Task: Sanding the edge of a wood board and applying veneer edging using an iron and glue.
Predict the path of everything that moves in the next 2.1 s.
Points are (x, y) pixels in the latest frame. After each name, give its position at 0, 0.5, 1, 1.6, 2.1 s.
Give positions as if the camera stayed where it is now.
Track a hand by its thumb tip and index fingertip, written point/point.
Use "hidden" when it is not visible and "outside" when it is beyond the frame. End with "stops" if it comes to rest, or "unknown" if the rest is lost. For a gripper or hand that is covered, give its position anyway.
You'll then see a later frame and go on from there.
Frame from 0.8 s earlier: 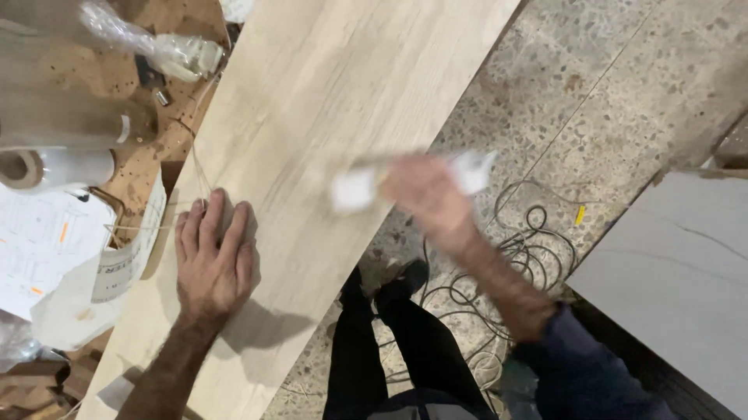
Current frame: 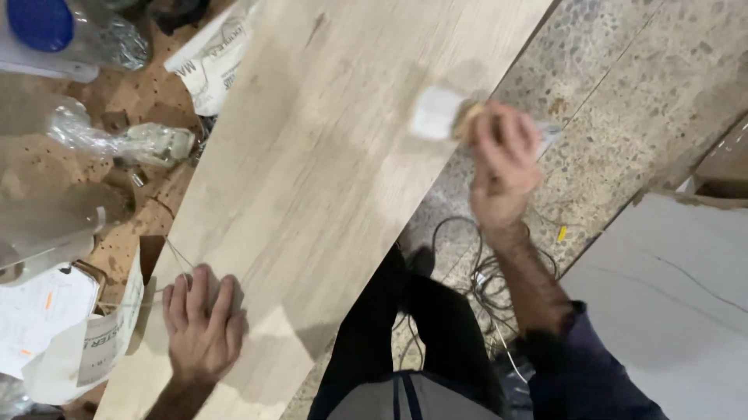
white sanding block with sandpaper: (482, 124) (417, 186) outside outside outside
left hand: (243, 309)/(233, 277) (346, 138)/(340, 86) (359, 118)/(354, 72) (366, 117)/(362, 77) (357, 122)/(350, 87)
right hand: (428, 177)/(417, 171) (434, 167)/(422, 169) (563, 18)/(554, 2) outside outside

